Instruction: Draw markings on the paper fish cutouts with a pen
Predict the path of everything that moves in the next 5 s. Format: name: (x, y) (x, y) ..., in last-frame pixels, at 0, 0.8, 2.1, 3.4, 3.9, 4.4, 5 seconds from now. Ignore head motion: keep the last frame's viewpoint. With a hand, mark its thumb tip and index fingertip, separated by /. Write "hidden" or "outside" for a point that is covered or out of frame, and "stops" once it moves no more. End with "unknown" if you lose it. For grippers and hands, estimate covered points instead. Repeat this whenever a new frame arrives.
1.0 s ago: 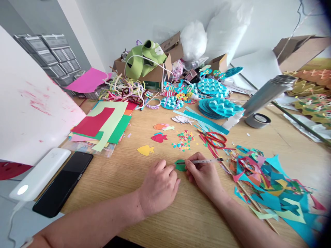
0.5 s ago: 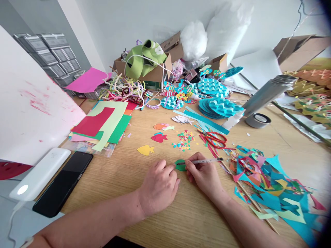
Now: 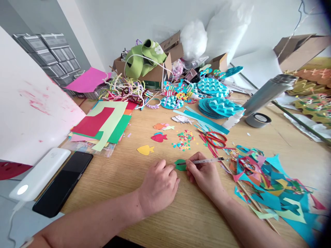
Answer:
right hand: (183, 160)/(190, 165) (182, 160)/(189, 165) (182, 161)/(190, 166) (181, 164)/(190, 167) (188, 158)/(191, 163) (186, 158)/(190, 164) (188, 155)/(191, 160)

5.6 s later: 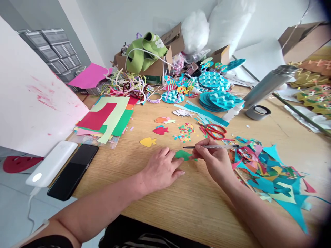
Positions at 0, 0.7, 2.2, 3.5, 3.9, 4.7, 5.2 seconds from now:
clear ballpoint pen: (209, 147) (199, 147) stops
right hand: (193, 145)/(197, 148) (184, 146)/(191, 150) stops

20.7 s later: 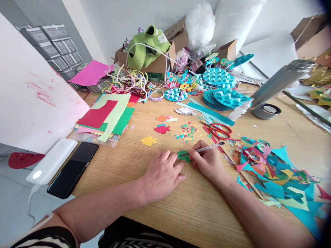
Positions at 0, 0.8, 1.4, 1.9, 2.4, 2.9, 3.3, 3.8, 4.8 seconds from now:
clear ballpoint pen: (202, 149) (202, 150) (201, 150) (201, 150) (201, 150) (201, 150) (209, 150) (203, 146) (202, 145)
right hand: (187, 151)/(193, 154) (188, 151)/(193, 154) (188, 151)/(193, 154) (188, 152)/(192, 155) (187, 152)/(192, 156) (186, 151)/(192, 156) (195, 146)/(199, 151) (188, 146)/(194, 150) (187, 147)/(192, 150)

